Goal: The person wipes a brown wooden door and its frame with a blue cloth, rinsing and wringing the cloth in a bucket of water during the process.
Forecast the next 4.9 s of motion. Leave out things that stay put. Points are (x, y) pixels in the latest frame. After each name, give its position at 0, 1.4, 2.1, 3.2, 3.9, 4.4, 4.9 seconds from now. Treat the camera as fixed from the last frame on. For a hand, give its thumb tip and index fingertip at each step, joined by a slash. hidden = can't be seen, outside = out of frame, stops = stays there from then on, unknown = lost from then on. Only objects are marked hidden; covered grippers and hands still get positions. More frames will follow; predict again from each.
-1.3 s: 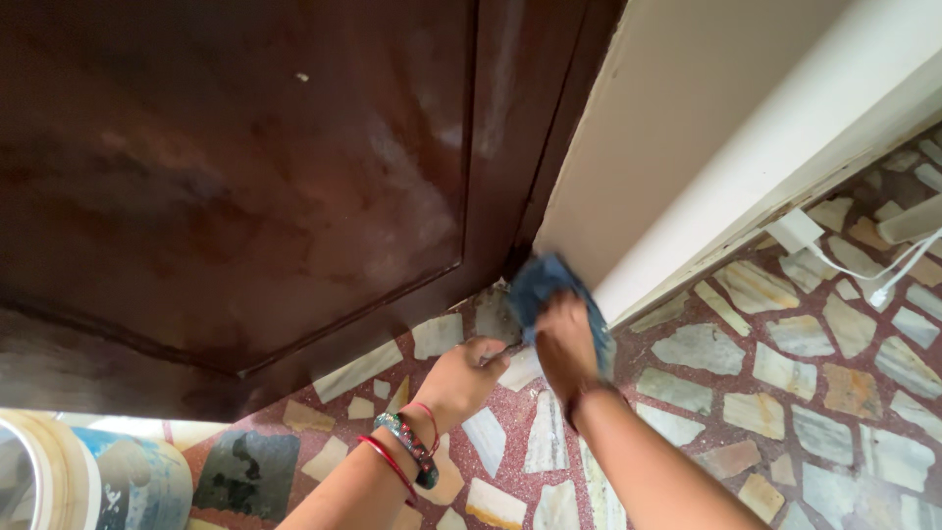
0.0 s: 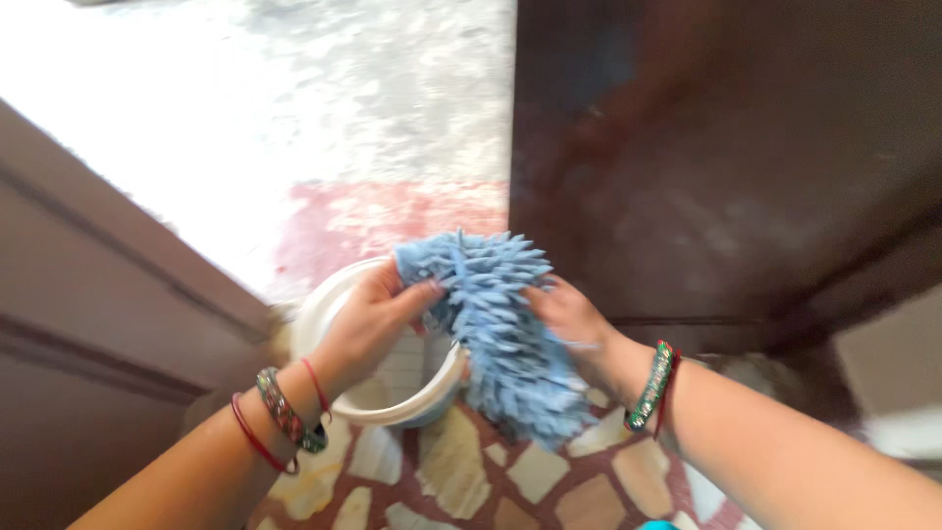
blue shaggy microfiber cloth: (493, 324) (402, 346) (373, 271) (393, 291) (420, 345) (408, 317) (402, 316)
left hand: (440, 289)/(453, 278) (377, 276)/(385, 292) (333, 254)/(380, 254) (377, 264)/(402, 278) (378, 278)/(389, 292) (372, 280)/(401, 293) (334, 261)/(371, 272)
right hand: (514, 301)/(487, 300) (419, 329)/(415, 328) (359, 228)/(356, 222) (371, 279)/(387, 257) (414, 313)/(405, 317) (382, 262)/(396, 261) (419, 333)/(409, 317)

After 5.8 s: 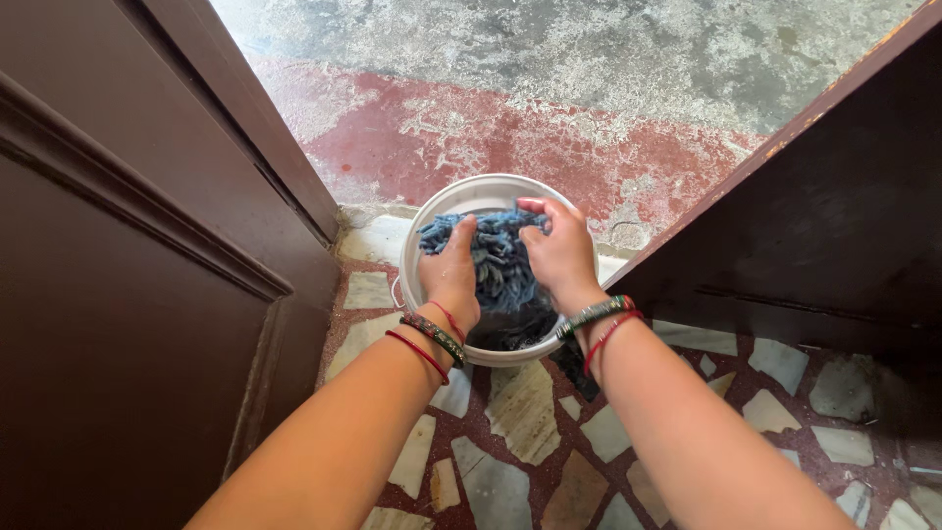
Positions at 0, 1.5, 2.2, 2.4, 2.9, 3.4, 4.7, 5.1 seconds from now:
blue shaggy microfiber cloth: (493, 258) (478, 267) (482, 286) (489, 308) (488, 228) (483, 246) (494, 241) (495, 251)
left hand: (472, 215)/(461, 219) (466, 198)/(477, 203) (461, 214)/(461, 228) (459, 217)/(459, 228) (439, 190)/(493, 207) (502, 225)/(483, 230) (468, 221)/(484, 234) (494, 240)/(504, 247)
right hand: (521, 225)/(519, 206) (500, 289)/(501, 274) (493, 307)/(470, 275) (486, 293)/(482, 283) (511, 174)/(510, 170) (515, 208)/(474, 230) (472, 227)/(498, 213) (476, 243)/(500, 230)

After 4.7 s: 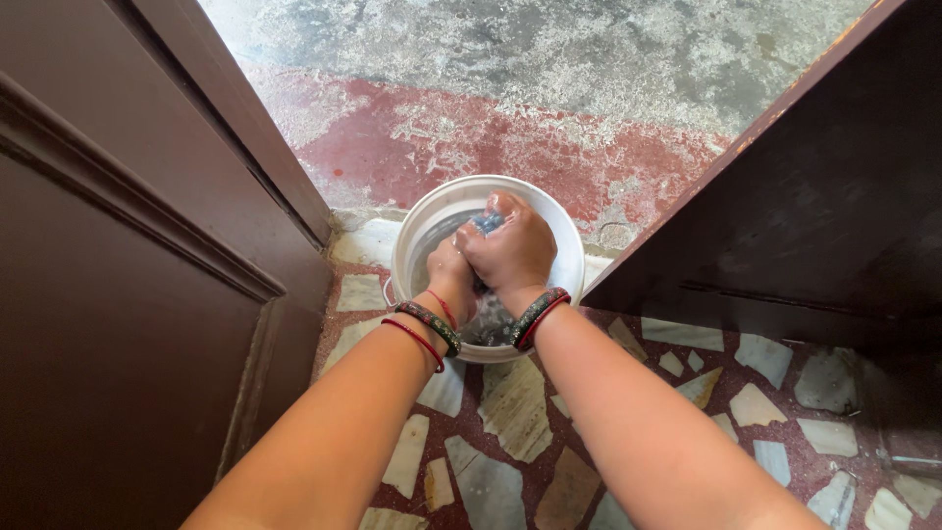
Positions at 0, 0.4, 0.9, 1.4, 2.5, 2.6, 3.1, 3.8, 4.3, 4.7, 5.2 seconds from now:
blue shaggy microfiber cloth: (486, 243) (487, 253) (477, 243) (446, 259) (490, 221) (513, 201) (516, 176) outside hidden hidden hidden
left hand: (460, 225)/(476, 237) (486, 243)/(496, 250) (451, 206)/(472, 208) (462, 246)/(469, 254) (455, 200)/(447, 196) (477, 218)/(456, 206) (532, 226)/(502, 211) unknown
right hand: (464, 229)/(489, 215) (468, 244)/(491, 231) (473, 207)/(486, 211) (440, 266)/(442, 236) (529, 178)/(519, 177) (543, 142)/(525, 146) (540, 81)/(524, 124) outside unknown

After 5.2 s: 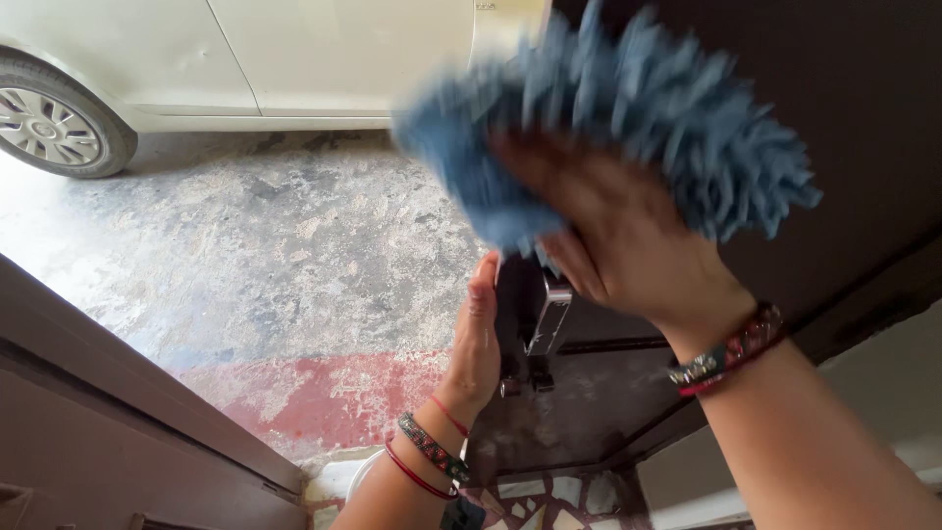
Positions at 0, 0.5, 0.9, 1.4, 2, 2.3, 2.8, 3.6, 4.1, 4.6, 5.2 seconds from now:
blue shaggy microfiber cloth: (603, 132) (584, 154) outside (542, 246) outside (538, 269) hidden hidden hidden hidden hidden
left hand: (468, 282)/(512, 249) (486, 199)/(464, 142) (487, 73)/outside (491, 251)/(480, 218) outside (464, 83)/(460, 63) unknown
right hand: (537, 232)/(514, 151) (525, 149)/(521, 65) outside (487, 315)/(479, 245) outside (510, 330)/(490, 277) unknown

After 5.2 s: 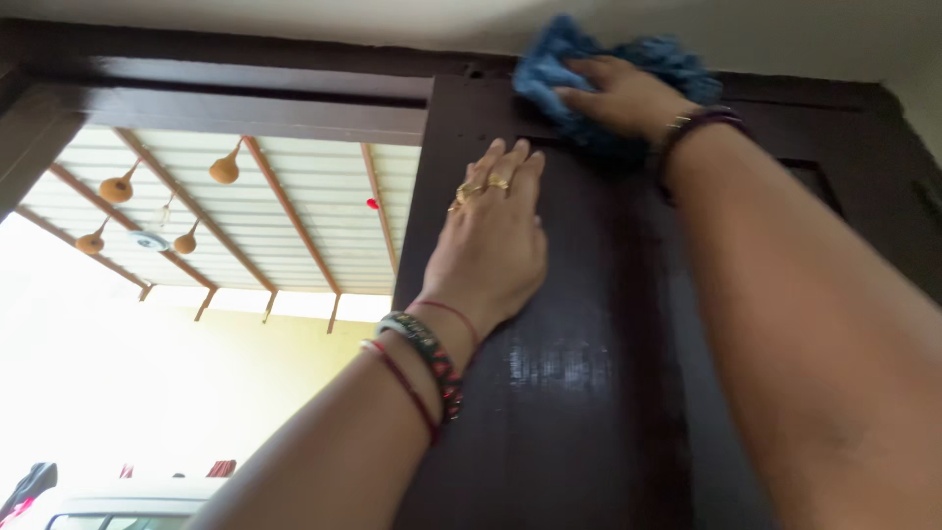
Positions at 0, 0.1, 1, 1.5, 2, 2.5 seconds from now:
blue shaggy microfiber cloth: (611, 88) (683, 99) (616, 86) (519, 146) (490, 197) (541, 166)
left hand: (530, 216)/(527, 151) (506, 218)/(509, 162) (502, 153)/(448, 108) (451, 145)/(429, 128) (364, 150)/(372, 123) (517, 158)/(498, 137)
right hand: (562, 95)/(576, 60) (639, 102)/(658, 71) (576, 66)/(587, 86) (480, 162)/(471, 151) (452, 240)/(423, 202) (491, 190)/(488, 144)

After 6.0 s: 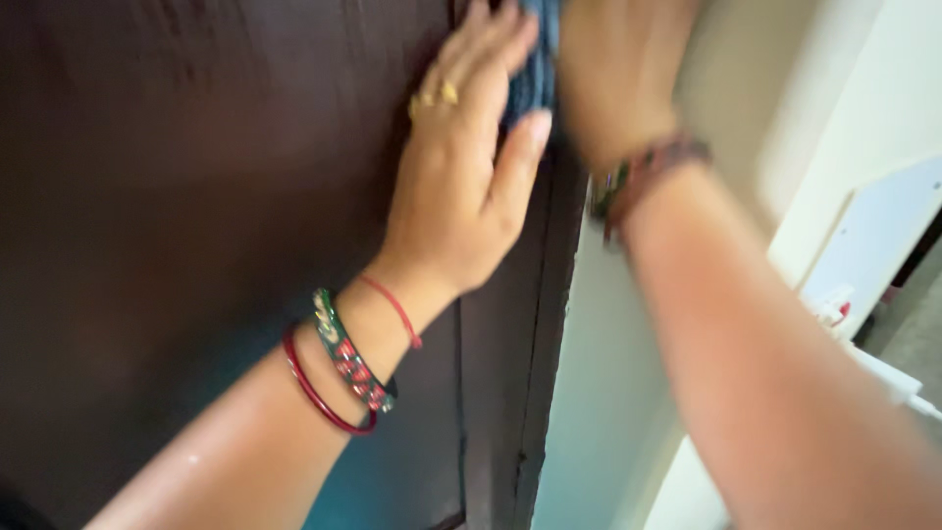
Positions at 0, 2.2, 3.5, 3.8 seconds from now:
blue shaggy microfiber cloth: (537, 62) (433, 213) hidden outside
left hand: (534, 125)/(527, 46) (291, 396)/(293, 348) outside outside
right hand: (582, 39)/(599, 32) (427, 256)/(414, 209) unknown

